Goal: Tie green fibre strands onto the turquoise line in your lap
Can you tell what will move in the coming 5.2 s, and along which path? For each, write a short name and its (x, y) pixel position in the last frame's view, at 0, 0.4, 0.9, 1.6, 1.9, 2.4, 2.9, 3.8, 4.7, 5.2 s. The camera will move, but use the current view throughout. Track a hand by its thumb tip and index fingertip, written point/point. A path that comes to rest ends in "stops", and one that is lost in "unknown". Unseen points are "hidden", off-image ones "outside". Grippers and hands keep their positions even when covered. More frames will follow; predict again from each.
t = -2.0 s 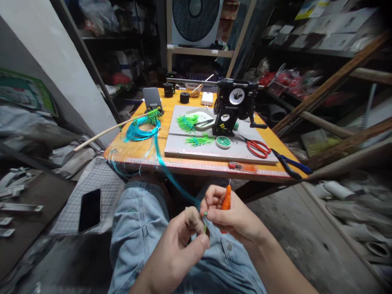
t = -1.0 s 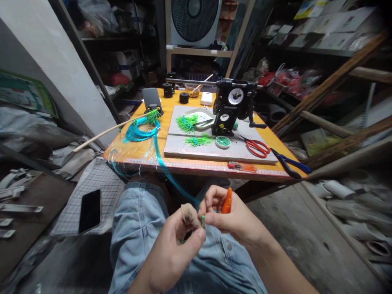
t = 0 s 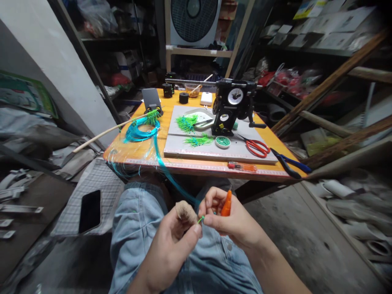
orange-handled needle tool: (227, 205) (233, 210) (244, 214) (230, 216) (229, 216) (223, 219) (235, 224) (239, 229) (228, 223) (233, 235)
green fibre strand: (201, 220) (200, 214) (202, 215) (189, 213) (189, 214) (188, 214) (187, 210) (200, 207) (197, 209) (200, 221)
left hand: (201, 221)/(194, 231) (197, 216)/(197, 223) (197, 218)/(199, 219) (192, 214)/(184, 197) (193, 215)/(186, 196) (186, 216)/(184, 195) (182, 213)/(179, 199) (188, 211)/(191, 213) (193, 214)/(196, 215) (194, 224)/(196, 229)
right hand: (203, 223)/(209, 209) (203, 217)/(200, 211) (216, 214)/(216, 217) (196, 225)/(207, 212) (196, 218)/(206, 212) (195, 214)/(193, 216) (209, 211)/(207, 213) (217, 209)/(210, 206) (202, 210)/(203, 217) (202, 228)/(200, 225)

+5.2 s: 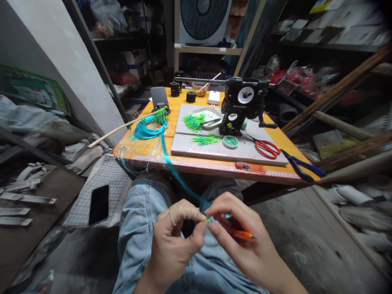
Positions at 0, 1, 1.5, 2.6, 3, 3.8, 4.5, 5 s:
orange-handled needle tool: (243, 234) (234, 229) (215, 208) hidden hidden (199, 212) (213, 218) (310, 166)
green fibre strand: (208, 219) (205, 216) (194, 205) (199, 207) (197, 213) (194, 205) (197, 203) (196, 194)
left hand: (202, 222)/(205, 226) (204, 212)/(202, 216) (193, 203)/(190, 206) (194, 211)/(198, 212) (197, 210)/(196, 214) (192, 204)/(189, 209) (190, 206)/(189, 210) (187, 199)/(184, 207)
right hand: (211, 226)/(208, 223) (207, 219)/(207, 226) (210, 218)/(200, 198) (215, 220)/(198, 209) (218, 220)/(196, 215) (200, 215)/(194, 221) (209, 213)/(204, 208) (290, 164)/(293, 161)

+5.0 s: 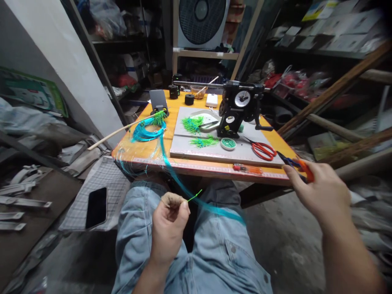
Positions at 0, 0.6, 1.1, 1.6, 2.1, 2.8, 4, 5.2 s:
orange-handled needle tool: (304, 168) (271, 197) (236, 226) (233, 223) (298, 173) hidden (234, 238) (234, 230)
green fibre strand: (195, 196) (203, 202) (208, 207) (207, 210) (209, 203) (198, 200) (204, 212) (208, 212)
blue-handled pliers: (291, 163) (264, 189) (230, 224) (225, 221) (289, 168) hidden (300, 166) (300, 166)
red-handled scissors: (260, 149) (260, 149) (260, 149) (260, 149) (260, 149) hidden (234, 242) (265, 149)
orange lighter: (247, 169) (247, 169) (247, 169) (247, 169) (247, 169) (247, 169) (247, 169) (225, 214)
left hand: (185, 201)/(183, 209) (192, 204)/(190, 215) (196, 210)/(194, 222) (201, 218)/(210, 235) (202, 209)/(208, 224) (192, 206)/(198, 228) (200, 217)/(207, 240) (204, 217)/(204, 240)

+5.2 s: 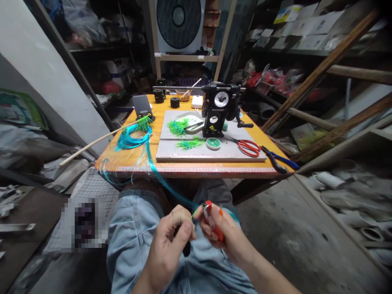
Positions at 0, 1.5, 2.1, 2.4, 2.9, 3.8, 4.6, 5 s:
orange-handled needle tool: (219, 229) (211, 234) (234, 172) (235, 238) (230, 237) (222, 234) (214, 235) (199, 228)
green fibre strand: (194, 215) (195, 216) (193, 221) (194, 223) (196, 226) (194, 224) (189, 225) (176, 219)
orange lighter: (209, 215) (203, 220) (228, 164) (233, 164) stops
left hand: (189, 220)/(191, 244) (192, 222)/(193, 245) (187, 227)/(189, 255) (196, 229)/(193, 255) (186, 223)/(191, 221) (190, 222)/(194, 229) (180, 225)/(184, 231) (162, 219)/(161, 225)
right hand: (210, 204)/(199, 221) (205, 197)/(196, 226) (235, 166)/(223, 156) (219, 220)/(201, 212) (206, 228)/(205, 233) (201, 226)/(198, 232) (195, 226)/(191, 228) (183, 221)/(179, 224)

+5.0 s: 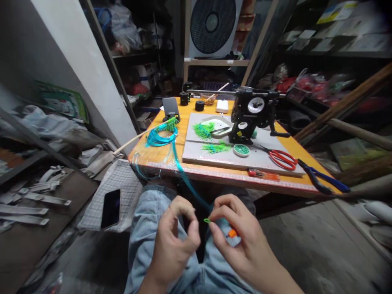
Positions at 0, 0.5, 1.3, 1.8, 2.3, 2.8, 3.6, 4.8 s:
orange-handled needle tool: (232, 234) (137, 172) (192, 151) (261, 236) (215, 219) (310, 244) (222, 146) (235, 220)
green fibre strand: (207, 220) (116, 168) hidden hidden hidden hidden hidden hidden
left hand: (192, 217)/(192, 223) (80, 224)/(82, 217) (117, 210)/(118, 203) (185, 189)/(185, 188) (184, 191)/(181, 195) (178, 194)/(172, 195) (202, 205)/(201, 204) (196, 200)/(197, 204)
right hand: (214, 223)/(210, 225) (126, 176)/(122, 178) (176, 147)/(175, 148) (238, 223)/(235, 221) (202, 211)/(197, 208) (276, 227)/(277, 237) (218, 149)/(215, 150) (222, 199)/(211, 202)

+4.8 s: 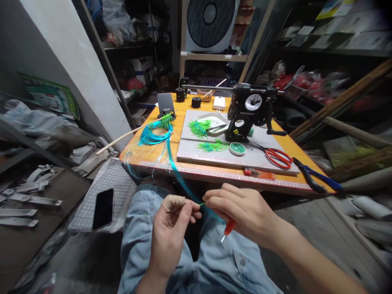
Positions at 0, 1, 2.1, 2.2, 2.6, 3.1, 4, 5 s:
orange-handled needle tool: (230, 227) (264, 233) (259, 237) (257, 235) (252, 237) (253, 237) (256, 243) (259, 246)
green fibre strand: (203, 204) (243, 217) (246, 230) (245, 228) (246, 220) (242, 220) (254, 223) (250, 224)
left hand: (189, 205)/(191, 208) (210, 219)/(209, 218) (223, 230)/(219, 231) (225, 231)/(220, 233) (225, 237)/(215, 235) (223, 242)/(215, 237) (224, 243)/(216, 239) (223, 245)/(215, 239)
right hand: (217, 204)/(205, 208) (231, 216)/(229, 217) (229, 227)/(232, 230) (228, 226)/(233, 227) (224, 225)/(229, 216) (222, 228)/(228, 216) (223, 231)/(235, 221) (222, 230)/(236, 223)

